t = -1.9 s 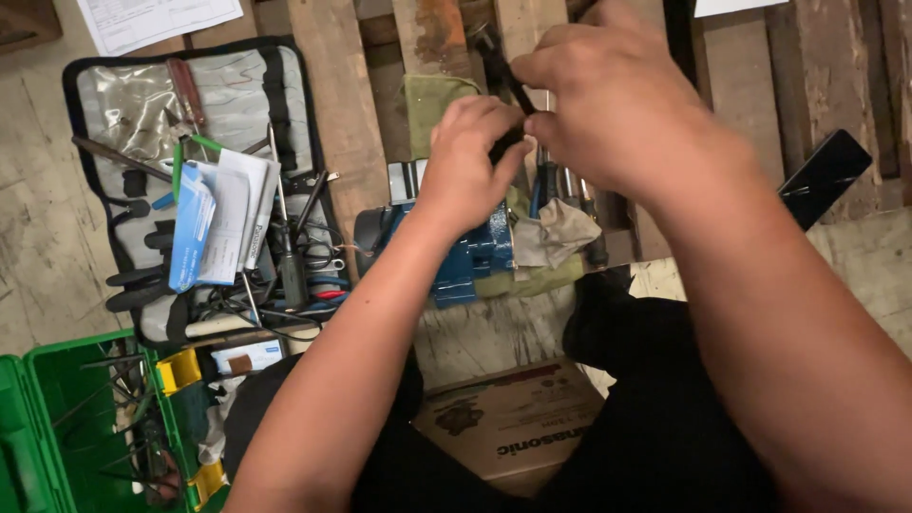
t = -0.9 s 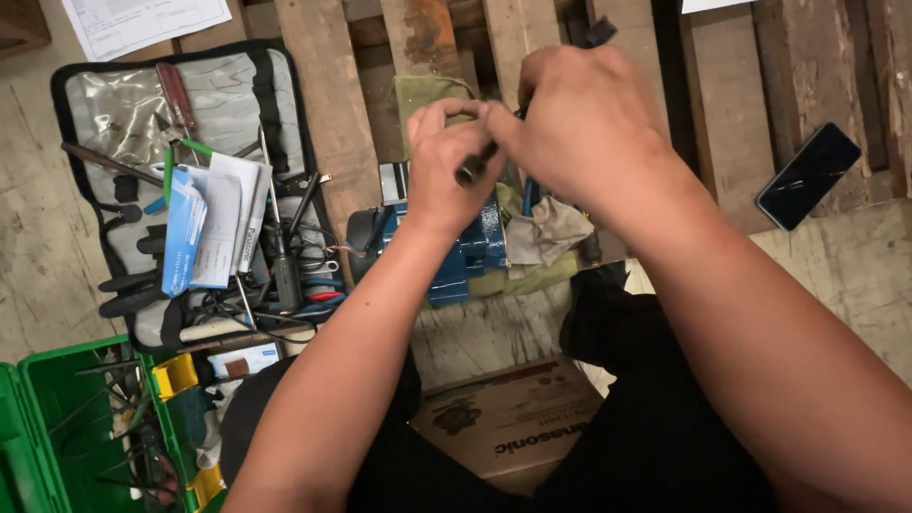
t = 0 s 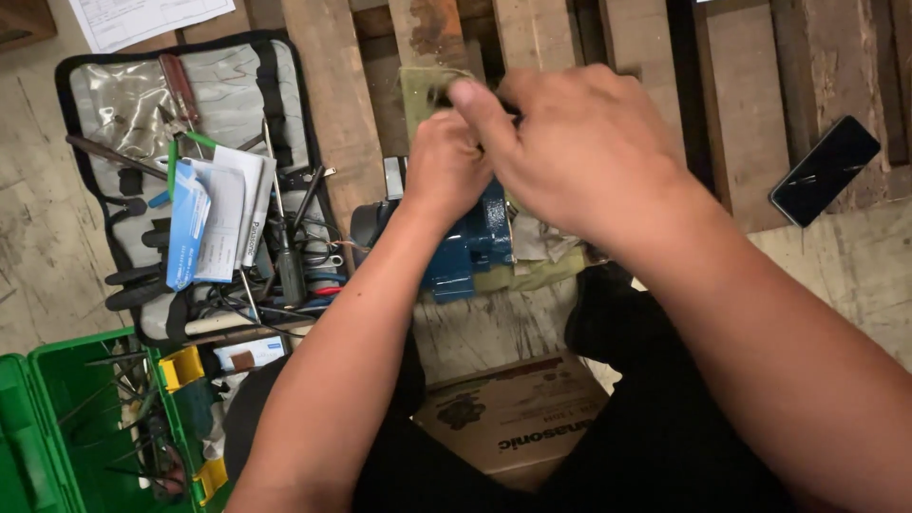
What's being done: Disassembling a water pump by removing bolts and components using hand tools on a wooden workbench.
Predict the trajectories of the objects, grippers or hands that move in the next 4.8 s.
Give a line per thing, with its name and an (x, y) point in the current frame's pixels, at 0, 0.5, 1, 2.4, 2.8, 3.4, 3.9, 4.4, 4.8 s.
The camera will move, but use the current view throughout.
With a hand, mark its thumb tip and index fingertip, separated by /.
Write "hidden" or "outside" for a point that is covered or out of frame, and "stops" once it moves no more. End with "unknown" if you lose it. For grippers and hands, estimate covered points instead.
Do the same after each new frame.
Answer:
black Y-shaped socket wrench: (492, 103) (533, 104) (510, 130) (505, 135) (506, 126) (504, 97) (528, 111) (525, 89) (530, 85)
left hand: (493, 135)/(475, 159) (513, 135)/(523, 118) (521, 137)/(517, 129) (512, 144)/(521, 118) (524, 137)/(514, 120) (509, 153)/(516, 135) (496, 142)/(488, 153) (513, 133)/(516, 118) (523, 135)/(517, 114)
right hand: (459, 91)/(516, 135) (559, 126)/(513, 45) (509, 55)/(547, 73) (534, 124)/(513, 122) (490, 81)/(549, 47) (492, 165)/(525, 139) (480, 87)/(508, 103) (561, 88)/(510, 41) (493, 75)/(527, 52)

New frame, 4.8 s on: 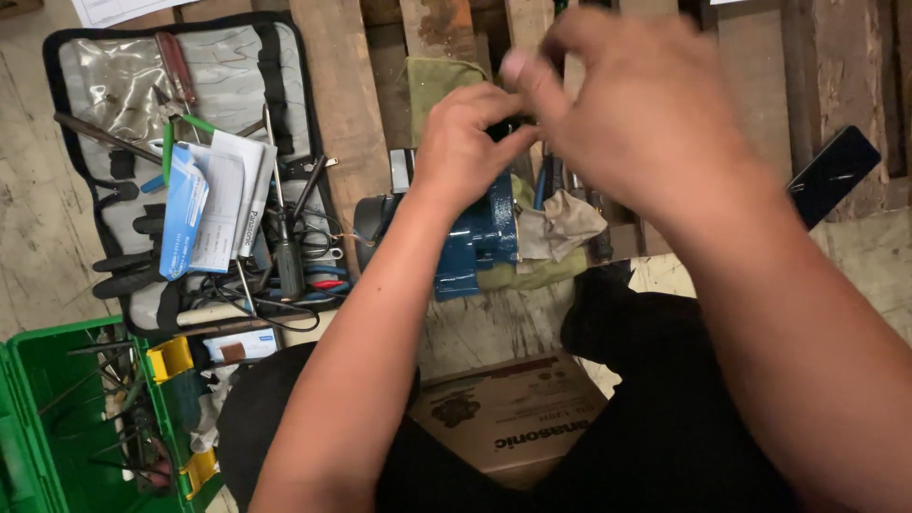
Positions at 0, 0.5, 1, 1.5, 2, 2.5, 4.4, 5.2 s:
black Y-shaped socket wrench: (549, 78) (552, 76) (622, 26) (514, 87) (463, 94) (432, 127) (448, 104) (475, 102)
left hand: (536, 130)/(532, 108) (525, 141)/(524, 109) (542, 117)/(520, 109) (391, 104)/(416, 92) (452, 157)/(440, 117) (453, 139)/(459, 116) (463, 127)/(446, 134) (458, 136)/(454, 127)
right hand: (515, 65)/(549, 44) (599, 89)/(548, 27) (637, 30)/outside (514, 106)/(513, 68) (476, 110)/(470, 90) (476, 126)/(441, 134) (472, 112)/(456, 75) unknown

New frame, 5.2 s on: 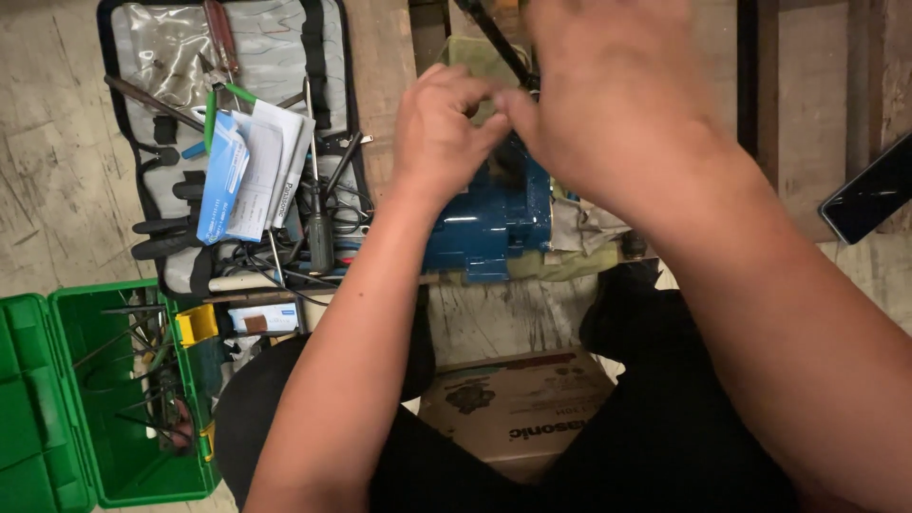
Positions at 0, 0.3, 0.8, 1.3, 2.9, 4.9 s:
black Y-shaped socket wrench: (527, 80) (518, 135) (509, 82) (513, 71) (510, 97) (505, 97)
left hand: (507, 115)/(504, 104) (505, 116)/(497, 116) (499, 108)/(490, 101) (506, 115)/(515, 114) (477, 105)/(466, 115) (524, 96)/(483, 107)

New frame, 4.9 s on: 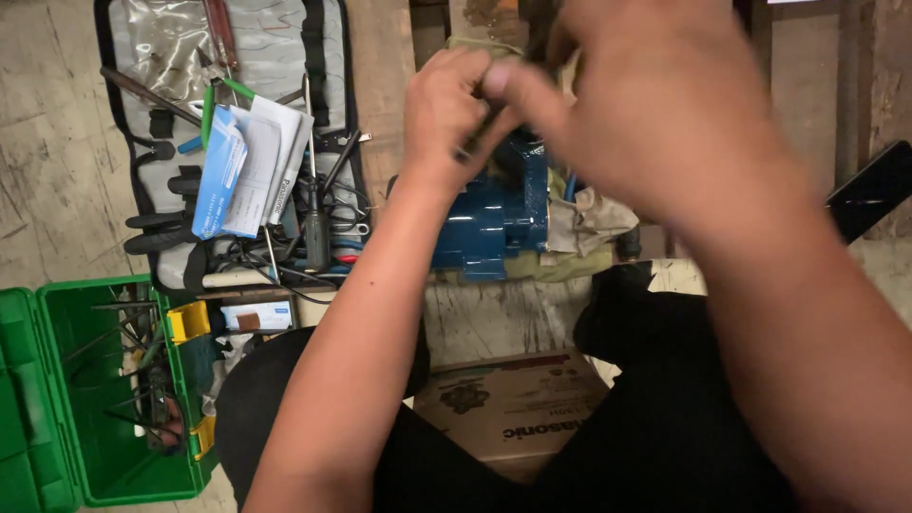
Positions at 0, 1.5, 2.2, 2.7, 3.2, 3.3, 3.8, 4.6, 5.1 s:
black Y-shaped socket wrench: (506, 97) (508, 85) (505, 100) (512, 98) (748, 11) outside (708, 205) stops
silver hex bolt: hidden hidden hidden hidden (504, 105) (501, 97) (480, 70) (320, 315) (341, 310)
left hand: (525, 97)/(484, 107) (515, 114)/(489, 124) (484, 125)/(488, 120) (510, 130)/(501, 121) (510, 114)/(504, 106) (512, 105)/(503, 99) (475, 49)/(482, 64) (312, 292)/(329, 276) (329, 309)/(349, 285)
right hand: (512, 75)/(563, 61) (505, 23)/(552, 40) (519, 94)/(519, 100) (520, 87)/(525, 99) unknown

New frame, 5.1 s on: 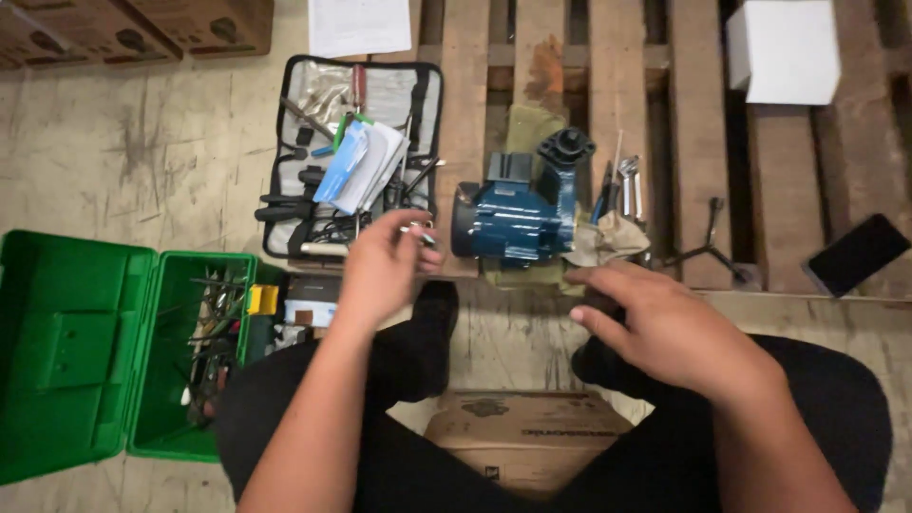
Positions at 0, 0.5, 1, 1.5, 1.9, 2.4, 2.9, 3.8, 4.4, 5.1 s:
silver hex bolt: (423, 237) (430, 245) (421, 184) (458, 144) (455, 154) (454, 160) stops
black oval pump flange: (567, 145) (567, 145) (567, 145) (567, 145) (567, 145) (567, 145) (566, 137) (594, 93) (589, 100) (522, 65)
left hand: (418, 230)/(431, 222) (432, 249)/(438, 241) (414, 193)/(418, 180) (449, 154)/(454, 148) (446, 164)/(448, 162) (458, 118)/(458, 108) (531, 163)/(525, 152) (607, 109)/(584, 53) (557, 89)/(568, 73) (512, 88)/(512, 64)
right hand: (580, 323)/(574, 285) (588, 278)/(586, 248) (585, 258)/(580, 232) (594, 252)/(591, 229) (586, 244)/(584, 223) (575, 173)/(582, 139) (563, 161)/(565, 114) (619, 98)/(585, 86) (612, 108)/(580, 106) (612, 87)/(596, 86)

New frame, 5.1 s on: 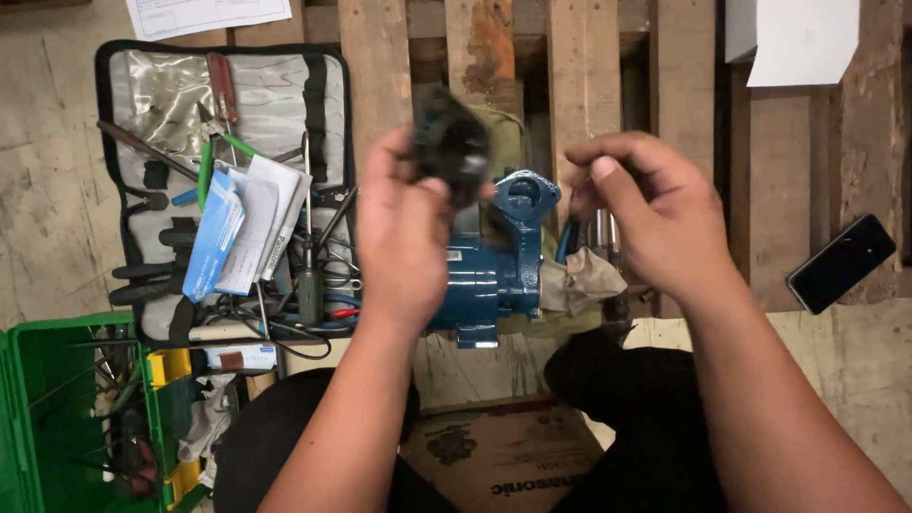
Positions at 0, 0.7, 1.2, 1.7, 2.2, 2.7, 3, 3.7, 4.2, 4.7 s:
black oval pump flange: (452, 145) (376, 151) (402, 172) (480, 209) (481, 211) (478, 206) stops
crumpled beige rag: (580, 282) (580, 282) (578, 271) (525, 202) (526, 202) (621, 138) (532, 195) (579, 173) (530, 185) (531, 187)
left hand: (440, 184)/(436, 136) (368, 148)/(367, 145) (397, 177)/(385, 142) (482, 220)/(466, 173) (484, 224)/(469, 177) (480, 217)/(466, 178) (479, 216)/(465, 176) stops
right hand: (591, 174)/(566, 160) (624, 179)/(620, 180) (598, 240)/(608, 248) (523, 224)/(528, 210) (523, 225)/(520, 206) (647, 142)/(649, 145) (527, 216)/(526, 210) (569, 180)/(571, 162) (523, 246)/(529, 212) (530, 235)/(525, 214)

